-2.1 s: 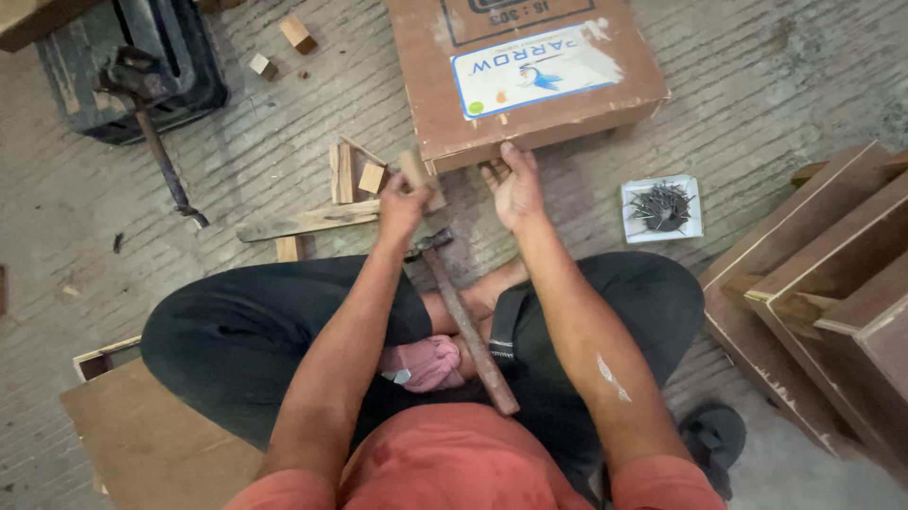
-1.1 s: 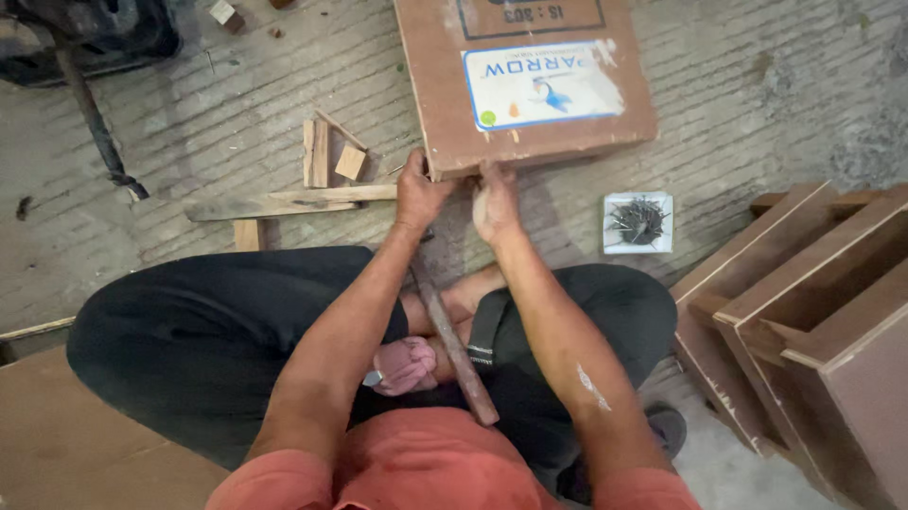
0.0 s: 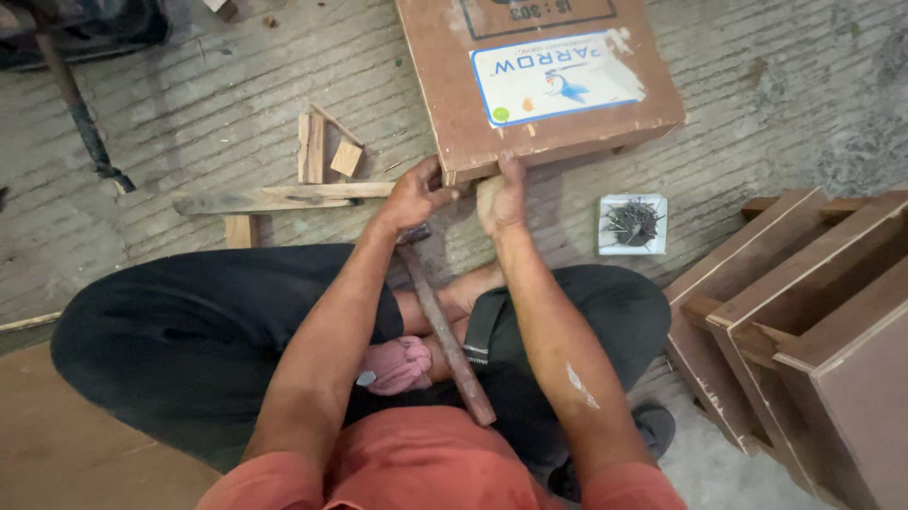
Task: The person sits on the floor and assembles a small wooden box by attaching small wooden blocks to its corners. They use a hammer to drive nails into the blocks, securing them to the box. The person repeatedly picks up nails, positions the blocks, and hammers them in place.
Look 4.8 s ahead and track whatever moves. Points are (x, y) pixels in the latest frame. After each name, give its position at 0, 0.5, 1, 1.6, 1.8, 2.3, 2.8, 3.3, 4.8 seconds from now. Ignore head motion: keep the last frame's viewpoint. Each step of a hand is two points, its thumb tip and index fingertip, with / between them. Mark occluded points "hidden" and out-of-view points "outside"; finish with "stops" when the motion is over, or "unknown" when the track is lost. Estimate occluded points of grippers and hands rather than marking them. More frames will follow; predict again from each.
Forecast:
plywood box panel with white sticker: (533, 40) (529, 48) (525, 51) (526, 52) (527, 50) (550, 47) outside outside (535, 70)
short wooden block: hidden hidden hidden hidden hidden hidden (678, 21) outside hidden
left hand: (463, 191)/(464, 152) (464, 194)/(460, 158) (456, 195)/(451, 164) (448, 192)/(445, 160) (450, 184)/(442, 133) (485, 148)/(465, 91) (706, 11)/outside outside (452, 111)/(457, 92)
right hand: (508, 153)/(498, 128) (508, 159)/(499, 140) (493, 162)/(494, 148) (499, 158)/(500, 145) (505, 155)/(504, 141) (564, 141)/(543, 118) (820, 5)/outside outside (547, 145)/(526, 123)

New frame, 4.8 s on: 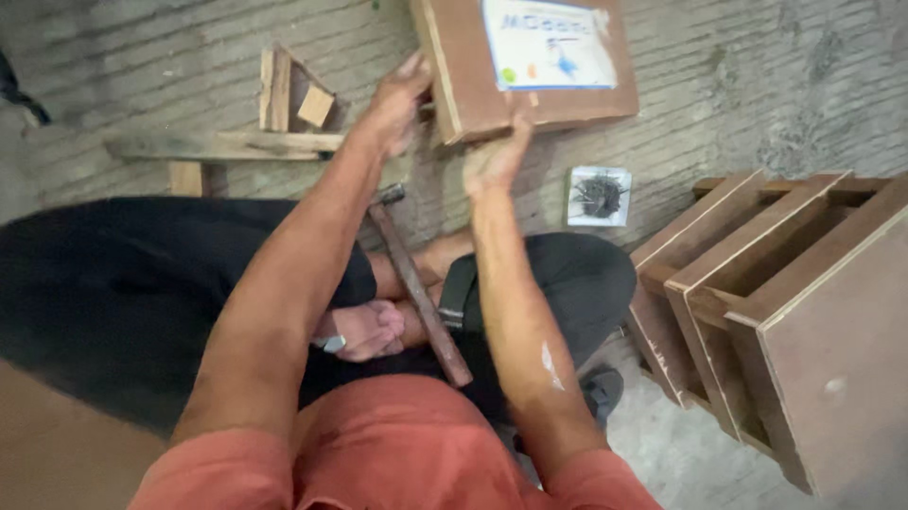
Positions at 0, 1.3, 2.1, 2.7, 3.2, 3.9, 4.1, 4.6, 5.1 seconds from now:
plywood box panel with white sticker: (522, 28) (492, 87) (495, 68) (494, 79) (496, 79) (482, 45) (514, 85) (519, 52) (494, 20)
left hand: (436, 63)/(439, 44) (424, 106)/(410, 95) (412, 107)/(381, 73) (409, 111)/(388, 78) (411, 112)/(384, 81) (393, 109)/(357, 84) (434, 149)/(414, 136) (416, 116)/(407, 97) (395, 99)/(385, 77)
right hand: (530, 108)/(507, 85) (479, 117)/(461, 117) (584, 214)/(583, 206) (584, 208)/(580, 208) (590, 205)/(592, 196) (588, 189)/(594, 190) (587, 185)/(591, 186) (587, 176)/(591, 175) (619, 183)/(631, 172)

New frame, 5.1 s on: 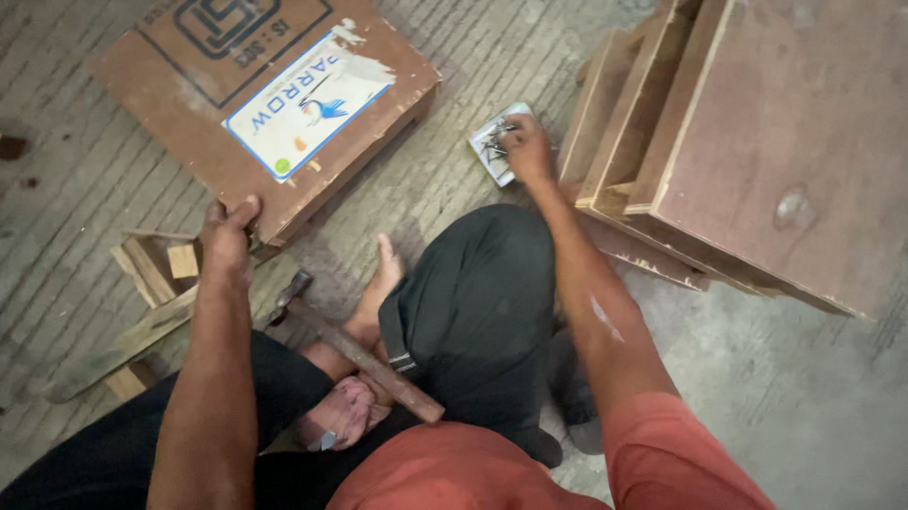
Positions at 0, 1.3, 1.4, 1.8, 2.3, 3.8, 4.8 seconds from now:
hammer with wooden handle: (359, 357) (359, 357) (359, 357) (359, 357) (359, 357) (360, 355) (230, 342)
small metal nail: hidden (480, 132) (474, 131) (383, 158) (267, 192) (270, 195) (265, 200)
left hand: (251, 201)/(237, 186) (270, 189)/(246, 179) (271, 189)/(245, 178) (270, 189)/(243, 176) (275, 189)/(244, 177) (333, 302)/(307, 287) (279, 323)/(268, 309)
right hand: (500, 127)/(504, 109) (490, 131)/(483, 113) (481, 126)/(477, 109) (365, 148)/(360, 137) (283, 194)/(275, 184) (281, 199)/(261, 184) (279, 203)/(245, 178)

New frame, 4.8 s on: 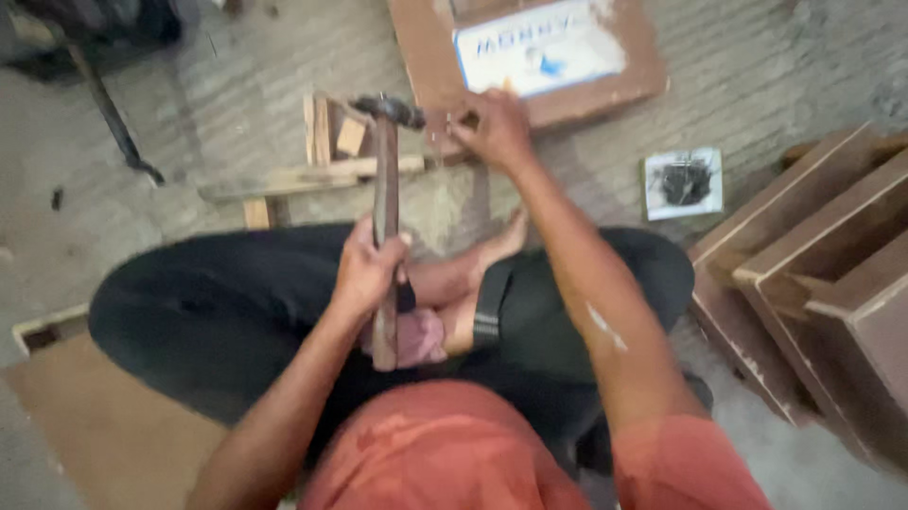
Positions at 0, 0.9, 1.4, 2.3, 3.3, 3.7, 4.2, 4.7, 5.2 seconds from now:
hammer with wooden handle: (386, 227) (398, 194) (393, 210) (391, 208) (366, 205) (385, 218) (389, 216) (380, 214) (392, 207)
left hand: (409, 234)/(402, 216) (407, 217)/(388, 169) (403, 213)/(387, 178) (404, 213)/(392, 176) (379, 193)/(376, 160) (392, 218)/(385, 176) (397, 201)/(391, 197) (392, 203)/(384, 190) (401, 201)/(388, 184)
right hand: (454, 132)/(443, 96) (452, 133)/(449, 90) (458, 134)/(449, 82) (487, 117)/(506, 108) (480, 116)/(503, 108) stops

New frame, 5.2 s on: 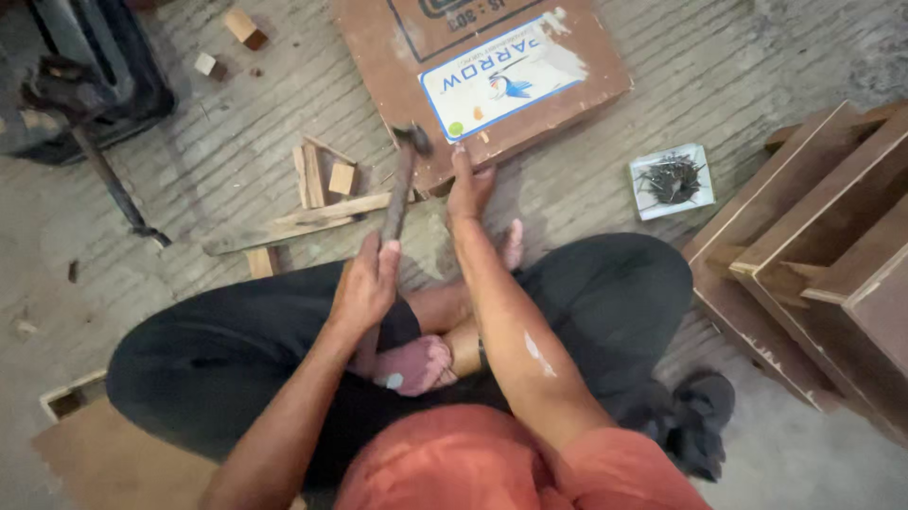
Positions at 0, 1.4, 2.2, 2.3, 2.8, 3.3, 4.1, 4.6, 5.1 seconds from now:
plywood box panel with white sticker: (478, 60) (473, 42) (517, 39) (533, 35) (552, 32) (460, 62) (476, 69) stops
hammer with wooden handle: (387, 244) (348, 227) (366, 229) stops
short wooden block with dark streak: (309, 176) (309, 176) (309, 176) (309, 176) (309, 176) (309, 176) (309, 176) (309, 176) (257, 123)
left hand: (395, 237)/(382, 221) (366, 225)/(362, 219) (373, 208)/(337, 182) (386, 192)/(366, 170) (473, 54)/(486, 56) (453, 149)/(450, 141) (271, 161)/(255, 147) (316, 165)/(301, 177) (268, 143)/(234, 126)
right hand: (460, 143)/(480, 132) (431, 149)/(499, 145) (539, 130)/(556, 122) (580, 116)/(601, 96) (607, 116)/(629, 82) (567, 115)/(572, 79) (513, 173)/(512, 154) (475, 195)/(473, 177) (468, 188)/(463, 162)

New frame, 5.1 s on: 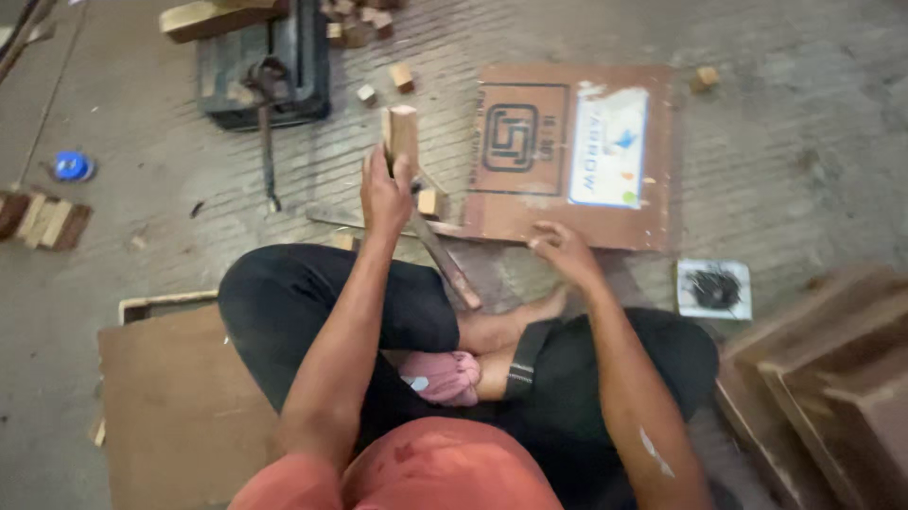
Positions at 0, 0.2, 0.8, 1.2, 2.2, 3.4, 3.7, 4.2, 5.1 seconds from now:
plywood box panel with white sticker: (570, 156) (570, 156) (570, 156) (570, 156) (570, 156) (585, 139) (604, 132) (600, 137) (599, 143)
short wooden block with dark streak: (402, 139) (497, 216) (547, 347) (536, 377) (501, 350) (467, 259) (477, 245) (486, 248) hidden
left hand: (401, 156)/(382, 137) (480, 243)/(471, 206) (520, 346)/(525, 335) (511, 373)/(503, 327) (503, 385)/(501, 338) (464, 268)/(459, 242) (471, 252)/(469, 233) (483, 253)/(478, 237) (527, 257)/(514, 238)
right hand: (534, 244)/(535, 224) (517, 268)/(516, 227) (521, 361)/(551, 318) (530, 403)/(555, 352) (516, 357)/(526, 317) (552, 218)/(541, 218) (579, 212)/(564, 214) (573, 219)/(566, 207) (550, 235)/(570, 219)

